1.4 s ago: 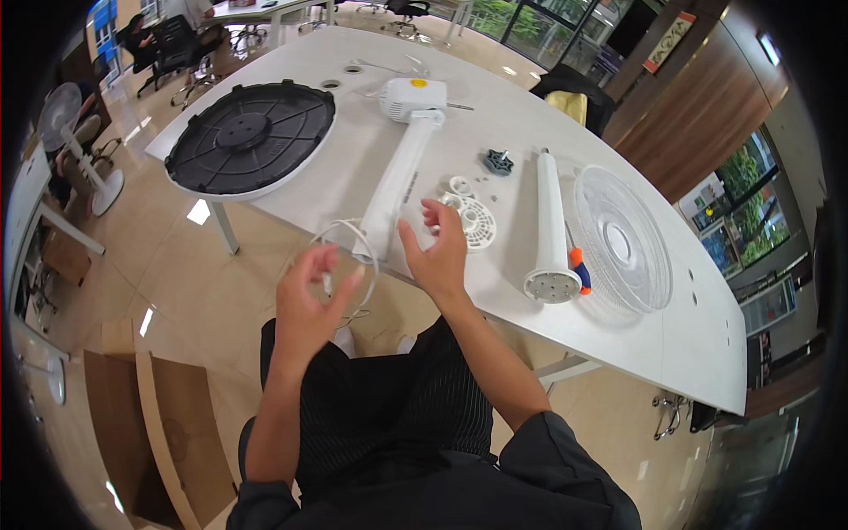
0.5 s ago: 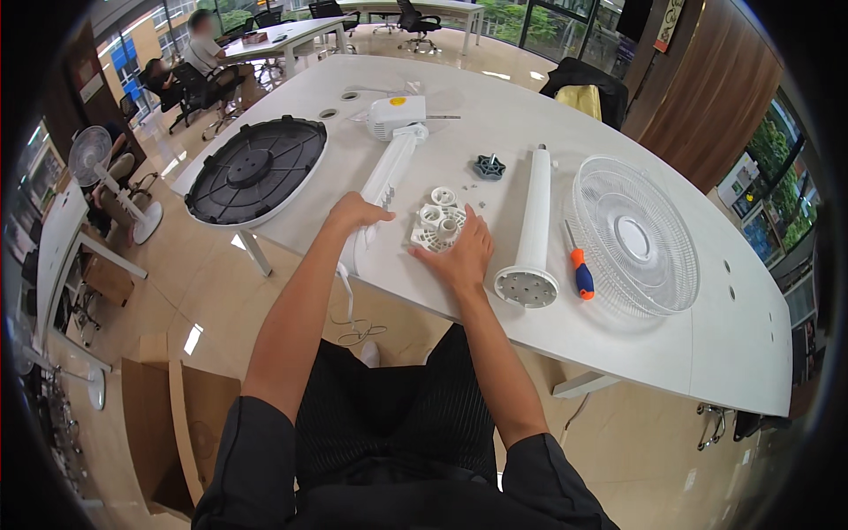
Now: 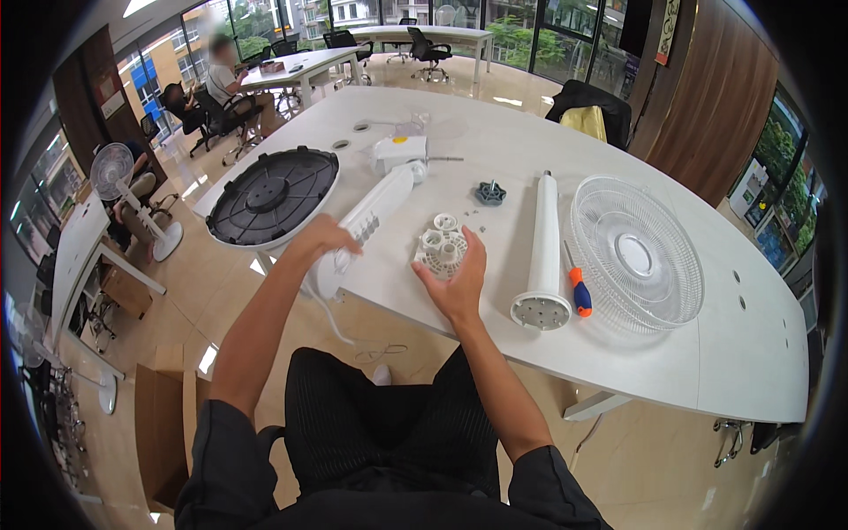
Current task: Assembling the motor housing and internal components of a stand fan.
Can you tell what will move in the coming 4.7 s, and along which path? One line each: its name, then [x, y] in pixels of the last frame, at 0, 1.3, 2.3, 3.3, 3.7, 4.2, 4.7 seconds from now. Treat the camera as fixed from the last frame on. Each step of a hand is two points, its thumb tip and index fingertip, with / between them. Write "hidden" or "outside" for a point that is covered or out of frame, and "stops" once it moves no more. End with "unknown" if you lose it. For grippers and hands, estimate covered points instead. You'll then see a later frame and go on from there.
white fan motor head with control column: [378, 205] [301, 415] [316, 417] [319, 418] [307, 417] [312, 414] [317, 415]
left hand: [355, 251]/[342, 242] [215, 437]/[242, 412] [354, 437]/[353, 392] [345, 440]/[344, 415] [341, 435]/[338, 413] [354, 435]/[355, 409] [356, 433]/[357, 410]
right hand: [417, 265]/[466, 229] [307, 415]/[308, 389] [328, 425]/[329, 419] [453, 257]/[470, 246] [441, 258]/[462, 240] [421, 239]/[441, 222] [463, 248]/[476, 232]

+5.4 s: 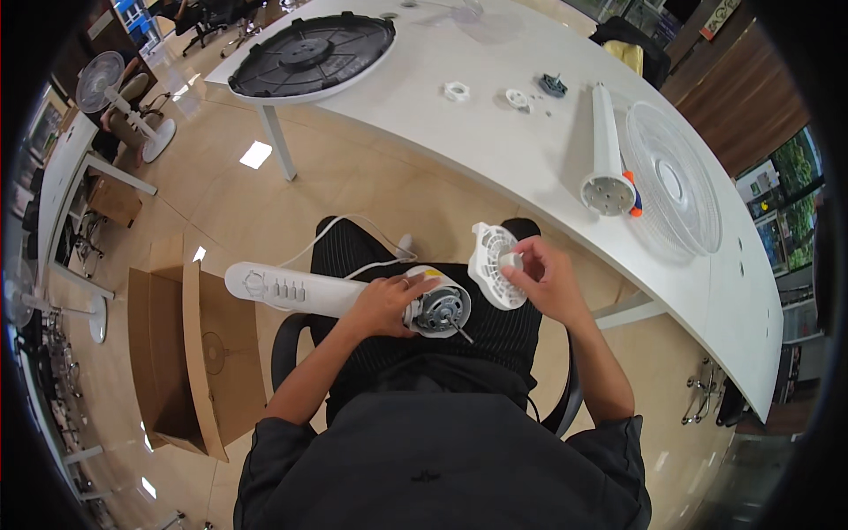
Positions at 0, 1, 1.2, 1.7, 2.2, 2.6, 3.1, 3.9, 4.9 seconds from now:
white fan motor head with control column: [355, 298] [354, 286] [353, 287] [348, 287] [347, 282] [355, 290] stops
round white vented motor cover: [500, 266] [442, 282] [440, 281] [439, 284] [441, 276] [441, 281] [444, 283] [435, 288] [445, 284]
left hand: [413, 334]/[432, 279] [411, 309]/[420, 257] [415, 310]/[418, 257] [414, 315]/[412, 259] [415, 301]/[412, 250] [416, 307]/[414, 259] [424, 314]/[428, 258] [412, 320]/[416, 270] [434, 325]/[430, 259]
right hand: [506, 270]/[517, 255] [442, 293]/[452, 275] [439, 291]/[447, 274] [439, 294]/[447, 277] [436, 281]/[453, 257] [443, 307]/[447, 259] [443, 319]/[453, 249] [431, 329]/[441, 261] [541, 128]/[550, 120]

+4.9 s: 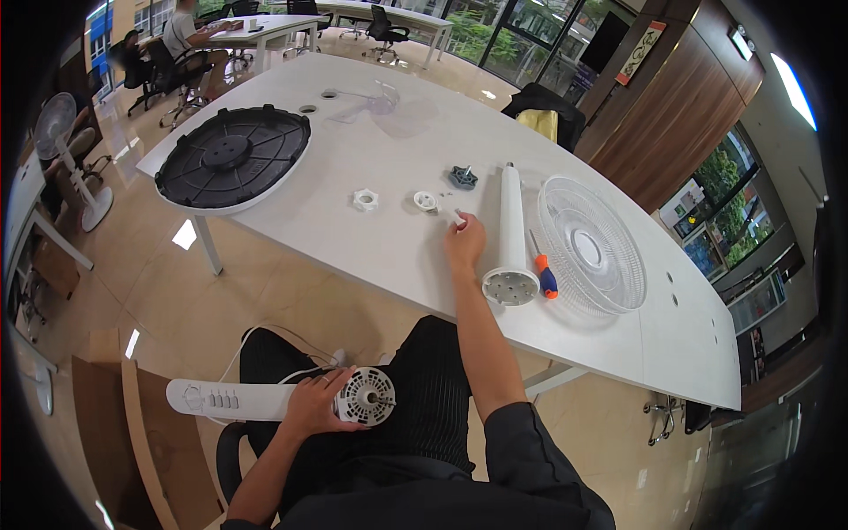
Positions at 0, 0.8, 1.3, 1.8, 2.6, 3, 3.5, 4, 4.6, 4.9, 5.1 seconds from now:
round white vented motor cover: [367, 396] [369, 395] [367, 399] [366, 399] [372, 414] stops
orange and blue screwdriver: [542, 265] [542, 265] [542, 265] [542, 265] [542, 265] [542, 265] [542, 265] [546, 273] [415, 406] stops
small metal screw: hidden hidden hidden hidden hidden [379, 365] [368, 353] [347, 343] [361, 341] [355, 354] [353, 356]
left hand: [364, 430]/[351, 370] [361, 429]/[355, 368] [357, 433]/[352, 373] [353, 430]/[349, 374] [354, 384]/[343, 345] [371, 361]/[385, 362] [360, 353]/[366, 354] [338, 341]/[344, 344] [342, 341]/[355, 340] [337, 351]/[351, 346] [339, 355]/[351, 350]
right hand: [451, 223]/[460, 213] [459, 208]/[460, 208] [454, 207]/[457, 209] [454, 211]/[455, 212] [396, 310]/[398, 305] [385, 372]/[388, 365] [547, 303]/[555, 305] [549, 291]/[556, 293] [436, 436]/[444, 406] stops

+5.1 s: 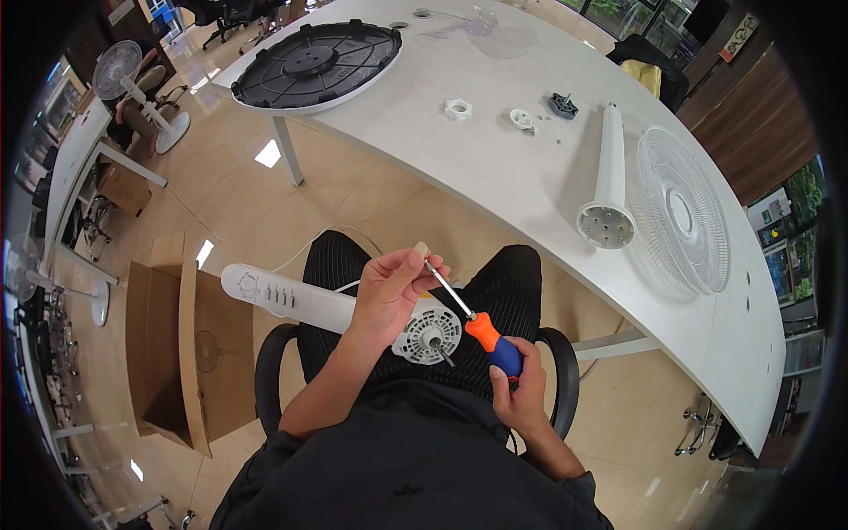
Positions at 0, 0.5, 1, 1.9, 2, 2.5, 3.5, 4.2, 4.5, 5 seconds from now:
white fan motor head with control column: [339, 313] [339, 313] [339, 313] [347, 295] [350, 291] [348, 295] [346, 300] [355, 308] stops
round white vented motor cover: [431, 335] [431, 335] [431, 335] [429, 319] [431, 315] [433, 318] [439, 297] [440, 304] stops
orange and blue screwdriver: [481, 329] [468, 336] [477, 343] [512, 317] [514, 317] [498, 321] [517, 317] [523, 321] stops
small metal screw: [425, 260] [433, 267] [446, 276] [496, 247] [496, 250] hidden hidden [497, 260] [485, 264] [484, 273]
left hand: [410, 255]/[425, 253] [424, 260]/[438, 260] [421, 310]/[441, 264] [392, 335]/[408, 287] [393, 335]/[409, 283] [395, 321]/[415, 283] [415, 316]/[414, 269] [416, 334]/[427, 276] stops
right hand: [488, 367]/[508, 338] [473, 368]/[472, 347] [495, 362]/[474, 355] [525, 331]/[506, 334] [526, 329]/[508, 333] [507, 328]/[496, 335] [525, 329]/[517, 335] [530, 334]/[522, 337] [523, 337]/[516, 338] [530, 337]/[523, 339]

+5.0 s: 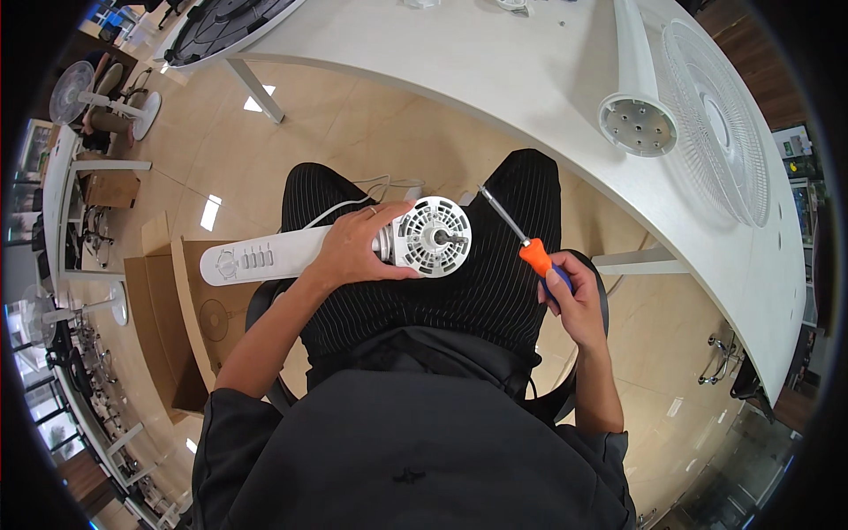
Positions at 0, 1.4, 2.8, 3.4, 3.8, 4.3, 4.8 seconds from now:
orange and blue screwdriver: [534, 253] [547, 258] [541, 291] [543, 291] [554, 284] [546, 262] [567, 281]
small metal screw: [482, 189] [490, 205] [478, 243] [484, 246] [496, 235] [480, 217] [488, 229]
left hand: [414, 272]/[410, 205] [373, 260]/[406, 199] [424, 262]/[426, 196] [394, 277]/[393, 206] [393, 277]/[399, 217] [386, 270]/[403, 218] [386, 261]/[403, 214]
right hand: [547, 270]/[539, 270] [561, 275]/[559, 276] [554, 308]/[553, 303] [555, 308]/[554, 304] [564, 299]/[562, 299] [559, 280]/[559, 277] [582, 301]/[581, 291]

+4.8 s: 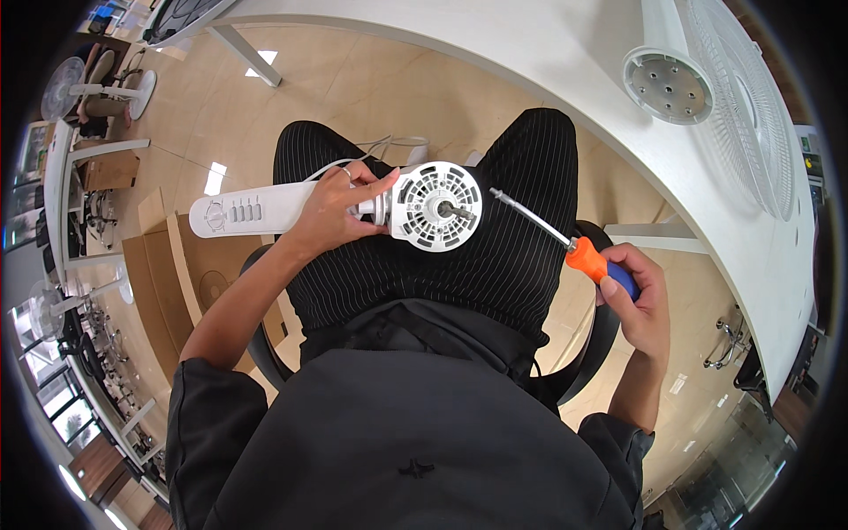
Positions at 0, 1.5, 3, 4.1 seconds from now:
orange and blue screwdriver: [583, 256] [468, 230] [453, 224] [433, 194]
right hand: [598, 281]/[598, 268] [490, 254]/[519, 239] [477, 253]/[500, 234] [457, 198]/[471, 156]

